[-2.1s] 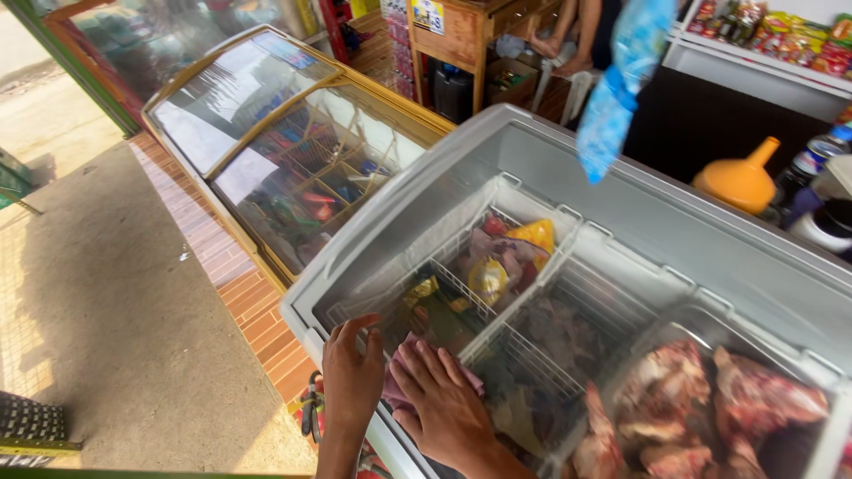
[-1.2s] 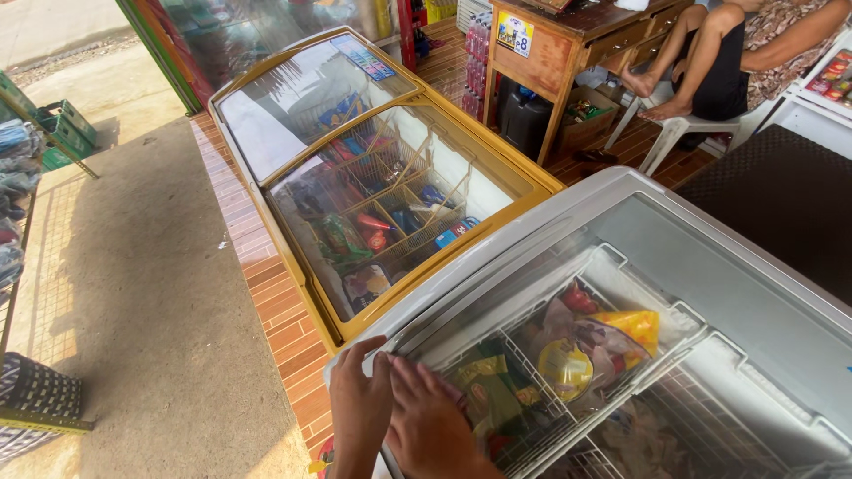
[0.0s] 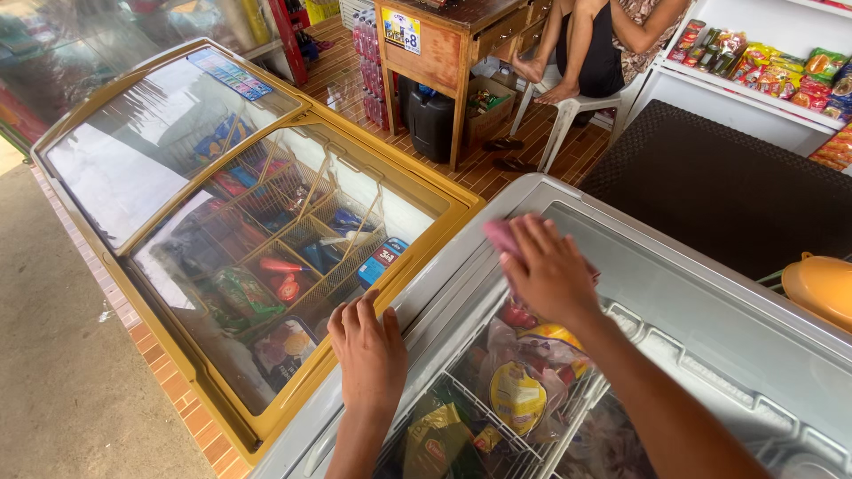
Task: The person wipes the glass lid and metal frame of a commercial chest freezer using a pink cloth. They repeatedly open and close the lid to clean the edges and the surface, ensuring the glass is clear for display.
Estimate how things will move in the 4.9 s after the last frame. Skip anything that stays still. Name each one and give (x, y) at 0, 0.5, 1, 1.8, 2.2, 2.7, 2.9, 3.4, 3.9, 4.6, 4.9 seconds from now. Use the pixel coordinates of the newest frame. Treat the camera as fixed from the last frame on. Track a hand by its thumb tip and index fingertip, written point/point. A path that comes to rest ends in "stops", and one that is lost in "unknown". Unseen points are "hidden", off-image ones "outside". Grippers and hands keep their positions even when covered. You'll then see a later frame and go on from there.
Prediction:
small pink cloth: (519, 245) (472, 306) (530, 283) (367, 478) (387, 457) (661, 278) (552, 344) (829, 384) outside outside outside
left hand: (390, 313)/(373, 294) (375, 310)/(373, 296) (298, 404)/(288, 384) outside/(240, 474) (269, 476)/(263, 447) (363, 432)/(360, 405) (465, 446)/(473, 418) outside/(528, 469) outside outside outside
right hand: (503, 256)/(515, 219) (465, 328)/(470, 292) (513, 293)/(492, 266) outside outside/(345, 471) (639, 302)/(650, 273) (541, 385)/(537, 345) (806, 404)/(791, 366) outside/(822, 458) outside outside

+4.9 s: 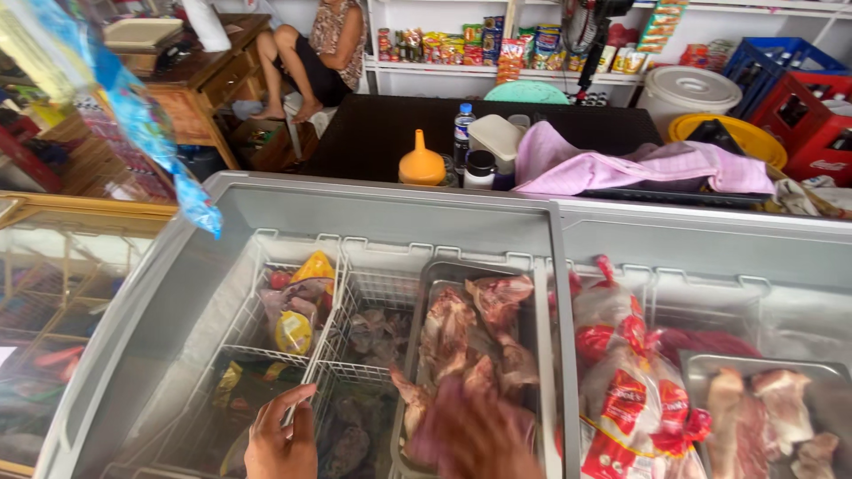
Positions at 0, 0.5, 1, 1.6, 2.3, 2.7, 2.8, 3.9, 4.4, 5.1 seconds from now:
small pink cloth: (463, 418) (526, 277) outside (417, 202) (389, 277) outside (381, 400) (538, 333) (446, 310) outside
left hand: (303, 400)/(309, 384) (293, 416)/(300, 393) (265, 417)/(270, 395) (250, 398)/(256, 384) (289, 408)/(296, 388) (249, 474)/(253, 451) outside/(255, 464) (346, 456)/(351, 435) outside outside
right hand: (445, 440)/(433, 399) (503, 293)/(515, 259) outside/(220, 478) (407, 215)/(418, 191) (378, 299)/(373, 268) outside (384, 439)/(356, 417) (542, 360)/(529, 330) (457, 346)/(431, 310) outside

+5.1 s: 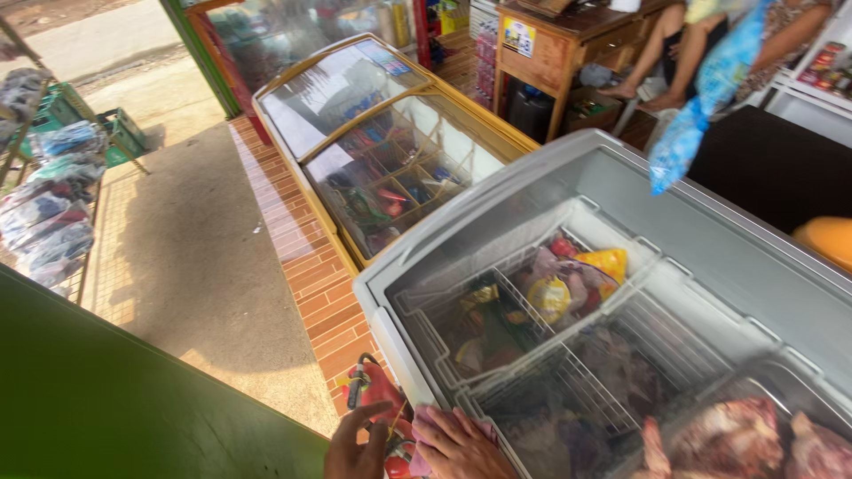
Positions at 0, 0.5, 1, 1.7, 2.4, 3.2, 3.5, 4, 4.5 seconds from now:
small pink cloth: (442, 439) (376, 303) (363, 268) (501, 175) (612, 153) (785, 245) outside outside outside
left hand: (380, 423)/(385, 408) (384, 351)/(384, 334) (355, 305)/(353, 291) (375, 241)/(377, 235) (443, 198)/(440, 185) (559, 258)/(562, 243) (633, 301)/(641, 282) (778, 410)/(784, 392) outside
right hand: (427, 461)/(421, 436) (369, 330)/(364, 312) (365, 269)/(366, 261) (504, 161)/(504, 160) (618, 151)/(617, 139) (800, 249)/(809, 228) outside outside outside

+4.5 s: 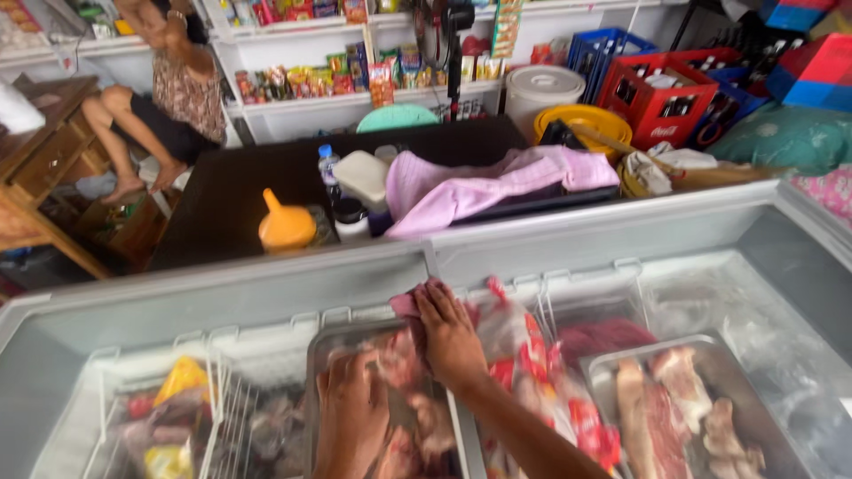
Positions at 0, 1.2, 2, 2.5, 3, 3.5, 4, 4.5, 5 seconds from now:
small pink cloth: (423, 309) (626, 212) outside outside outside outside outside (778, 211) (789, 183)
left hand: (376, 377)/(374, 355) (504, 264)/(480, 248) (607, 419)/(585, 390) outside outside outside/(844, 401) (790, 288)/(780, 266) (720, 238)/(708, 219) (802, 220)/(795, 196)
right hand: (424, 332)/(422, 295) (628, 231)/(635, 200) outside outside outside outside (828, 335)/(816, 296) (742, 197)/(738, 185) (788, 176)/(777, 162)

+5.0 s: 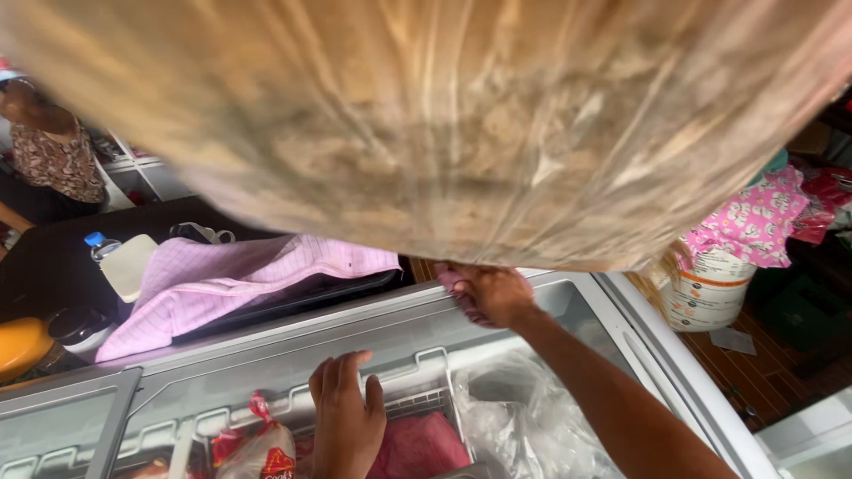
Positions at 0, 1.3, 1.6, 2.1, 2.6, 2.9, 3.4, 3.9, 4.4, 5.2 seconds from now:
small pink cloth: (466, 290) outside outside outside outside outside outside outside outside outside
left hand: (372, 378)/(365, 351) outside outside outside outside outside outside outside outside outside
right hand: (458, 285)/(462, 264) outside/(688, 477) outside outside outside outside outside outside outside outside

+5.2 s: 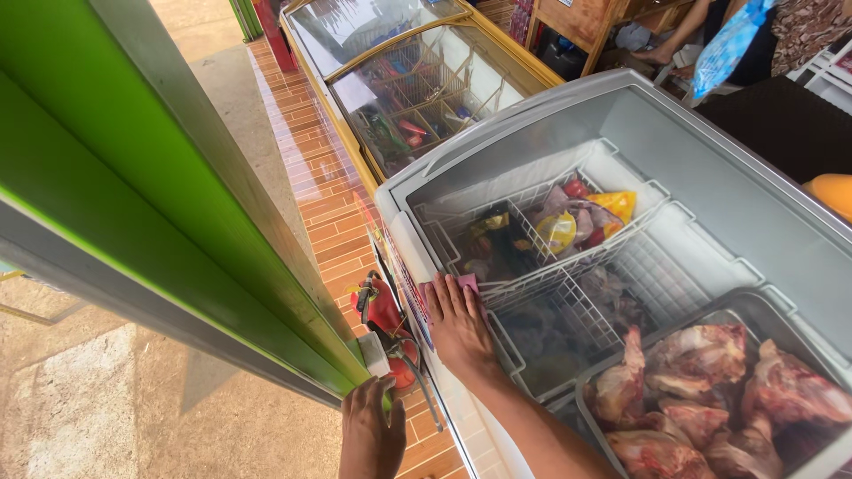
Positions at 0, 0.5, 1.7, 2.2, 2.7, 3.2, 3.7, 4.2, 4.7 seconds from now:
small pink cloth: (450, 298) (429, 236) (423, 226) (385, 189) (401, 199) (406, 206) (395, 190) (405, 184) (411, 178)
left hand: (398, 401)/(387, 377) (407, 339)/(398, 317) (412, 310)/(392, 286) (391, 257)/(371, 240) (395, 263)/(375, 246) (399, 264)/(380, 247) (400, 262)/(380, 243) (393, 263)/(372, 240) (396, 274)/(375, 252)
right hand: (431, 321)/(432, 284) (409, 252)/(409, 220) (410, 252)/(406, 228) (383, 190)/(378, 174) (401, 188)/(397, 180) (414, 196)/(404, 187) (400, 199)/(397, 193) (410, 185)/(407, 171) (419, 172)/(409, 161)

